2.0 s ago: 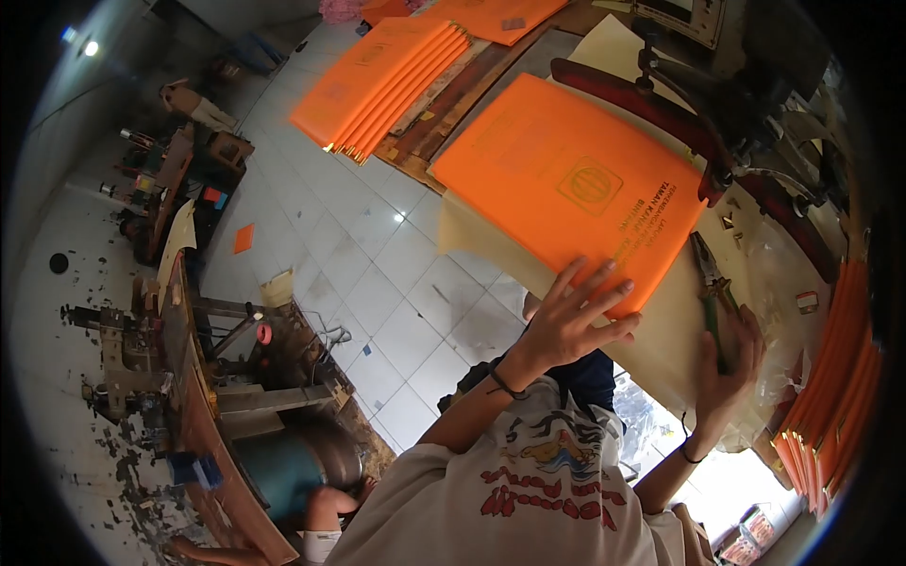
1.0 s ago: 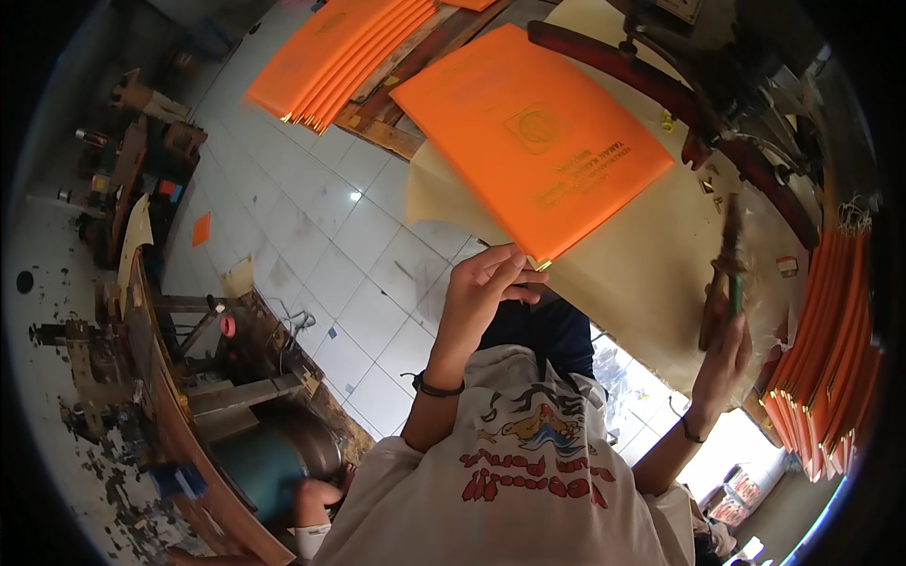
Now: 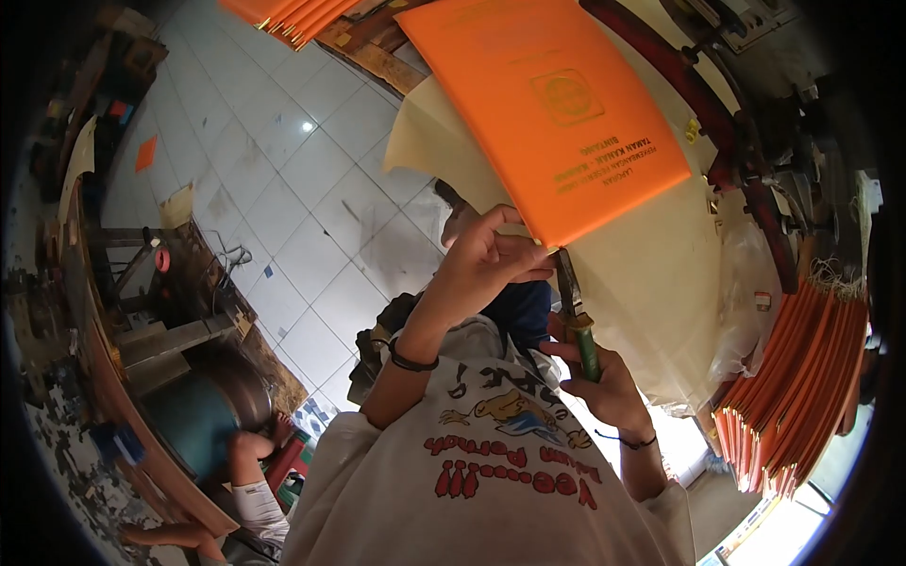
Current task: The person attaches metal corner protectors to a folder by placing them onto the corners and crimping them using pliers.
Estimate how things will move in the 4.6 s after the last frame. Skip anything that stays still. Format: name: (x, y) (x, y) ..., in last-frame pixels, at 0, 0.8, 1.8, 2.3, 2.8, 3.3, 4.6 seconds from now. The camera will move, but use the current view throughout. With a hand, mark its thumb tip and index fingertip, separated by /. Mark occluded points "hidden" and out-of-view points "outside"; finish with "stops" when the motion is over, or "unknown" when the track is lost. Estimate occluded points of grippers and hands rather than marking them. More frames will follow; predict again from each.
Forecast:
orange folder with gold print: (555, 108) (551, 107) (559, 116) (551, 114) (558, 108) (566, 109) (586, 110)
green-handled pliers: (578, 318) (579, 315) (563, 321) (551, 321) (583, 325) (592, 305) (606, 308)
left hand: (539, 249)/(541, 226) (554, 262)/(541, 216) (560, 264)/(545, 220) (551, 269)/(543, 221) (543, 295)/(532, 210) (564, 337)/(574, 301) (579, 359)/(579, 297)
right hand: (560, 378)/(546, 347) (571, 383)/(549, 346) (547, 361)/(547, 353) (533, 359)/(535, 358) (574, 360)/(571, 350) (581, 340)/(574, 349) (579, 339)/(563, 317)

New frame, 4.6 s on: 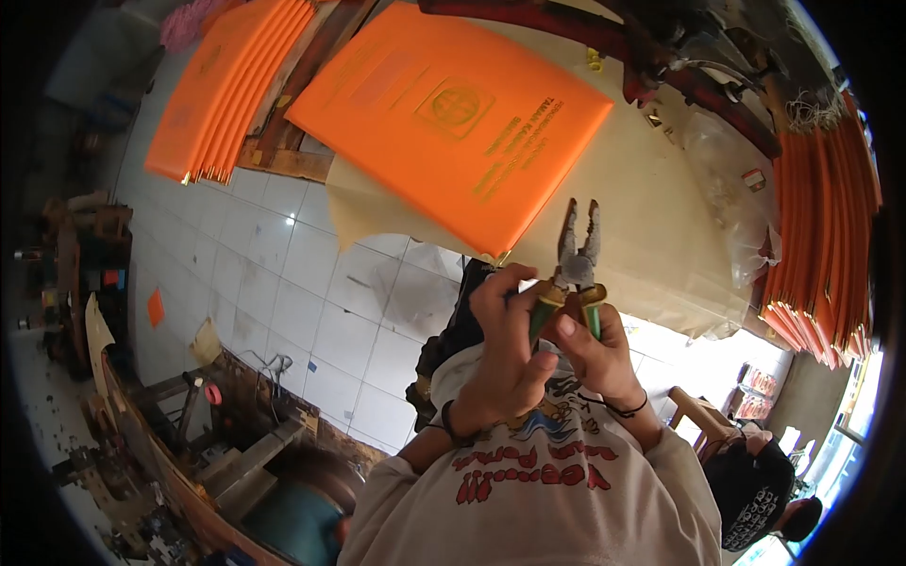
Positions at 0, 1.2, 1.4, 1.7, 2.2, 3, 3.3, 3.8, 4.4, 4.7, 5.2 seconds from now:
orange folder with gold print: (453, 119) (443, 135) (440, 138) (441, 135) (439, 136) (438, 137) (440, 145) (438, 133) (438, 135) (437, 134) (444, 126)
green-handled pliers: (572, 286) (578, 307) (570, 308) (572, 305) (576, 302) (571, 298) (568, 296) (567, 292) (564, 290) (563, 297) (593, 314)
left hand: (554, 352)/(544, 287) (487, 256)/(488, 230) (486, 258)/(486, 229) (496, 269)/(486, 232) (495, 269)/(484, 234) (495, 265)/(483, 234) (496, 266)/(485, 234) (496, 265)/(485, 234) (496, 264)/(484, 232) (477, 253)/(484, 232) (435, 205)/(440, 204)
right hand: (560, 327)/(540, 312) (581, 361)/(563, 330) (575, 360)/(557, 315) (578, 358)/(555, 316) (584, 358)/(559, 311) (588, 355)/(556, 307) (597, 349)/(557, 323) (575, 323)/(572, 311) (560, 316)/(570, 308) (567, 335)/(563, 328) (590, 361)/(575, 346)

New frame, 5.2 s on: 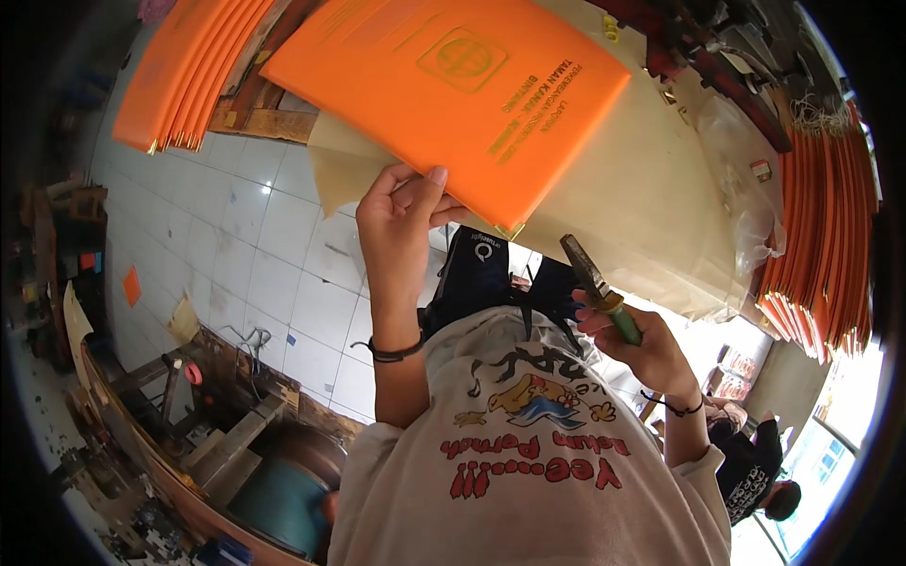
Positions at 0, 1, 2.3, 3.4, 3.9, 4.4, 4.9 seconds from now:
orange folder with gold print: (453, 79) (520, 119) (496, 125) (509, 116) (514, 114) stops
green-handled pliers: (603, 294) (648, 305) (634, 302) (639, 301) (644, 306) (647, 299) (641, 296)
left hand: (440, 169)/(443, 167) (616, 210)/(638, 214) (616, 217)/(642, 225) (615, 215)/(638, 218) stops
right hand: (598, 344)/(583, 327) (616, 358)/(616, 314) (607, 315)/(606, 309) (614, 368)/(615, 307) (621, 371)/(624, 310) (620, 364)/(620, 306) (614, 324)/(618, 307)

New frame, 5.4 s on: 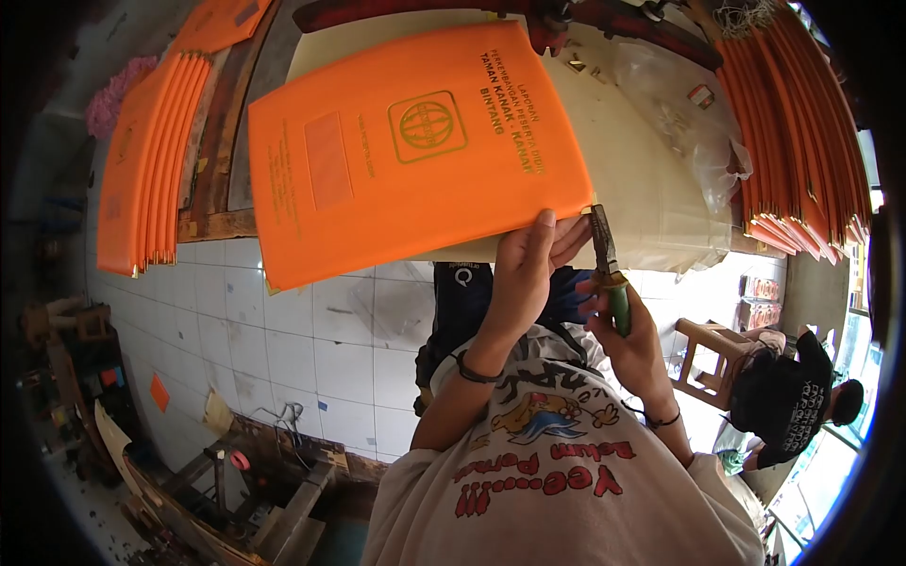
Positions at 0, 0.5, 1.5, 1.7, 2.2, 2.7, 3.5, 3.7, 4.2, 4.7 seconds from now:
orange folder with gold print: (416, 150) (418, 147) (399, 159) (371, 146) (354, 154) (353, 158) (350, 159) (349, 161) (345, 162) (354, 164)
green-handled pliers: (612, 276) (674, 277) (666, 168) (666, 170) (554, 303) (524, 327) (507, 336) (511, 333) (539, 322) (515, 341)
left hand: (544, 211)/(574, 200) (544, 215)/(577, 203) (498, 264)/(518, 265) (393, 272)/(421, 266) (434, 294)/(399, 251) (437, 302)/(407, 259) (435, 309)/(404, 256) (429, 310)/(400, 255) (432, 304)/(371, 263) (442, 315)/(387, 268)
right hand: (593, 322)/(592, 288) (664, 314)/(664, 305) (665, 214)/(668, 201) (664, 215)/(670, 201) (556, 356)/(553, 338) (536, 376)/(520, 360) (533, 396)/(490, 358) (532, 392)/(489, 334) (554, 390)/(514, 335) (536, 399)/(496, 333)

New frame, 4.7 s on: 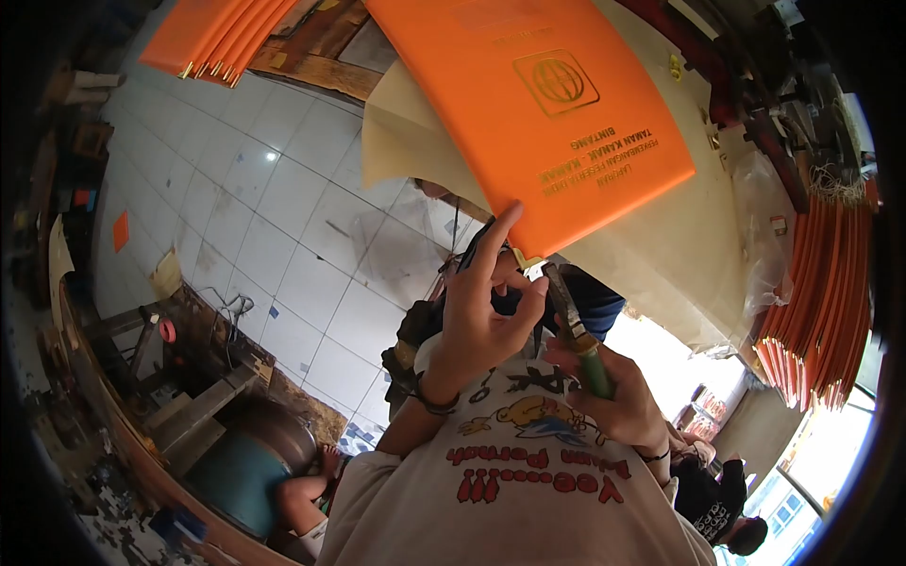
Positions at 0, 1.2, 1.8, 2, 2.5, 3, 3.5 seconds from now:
green-handled pliers: (580, 340) (569, 334) (569, 329) (570, 328) (567, 330) (562, 330) (558, 330)
left hand: (536, 283)/(511, 210) (551, 290)/(515, 204) (555, 288)/(518, 207) (552, 288)/(518, 206) (549, 286)/(518, 211) (544, 282)/(518, 214) (545, 277)/(518, 213)
right hand: (574, 401)/(564, 324) (556, 408)/(542, 347) (567, 398)/(553, 321) (569, 399)/(554, 319) (571, 397)/(547, 351) (556, 383)/(554, 355) (542, 371)/(548, 353)

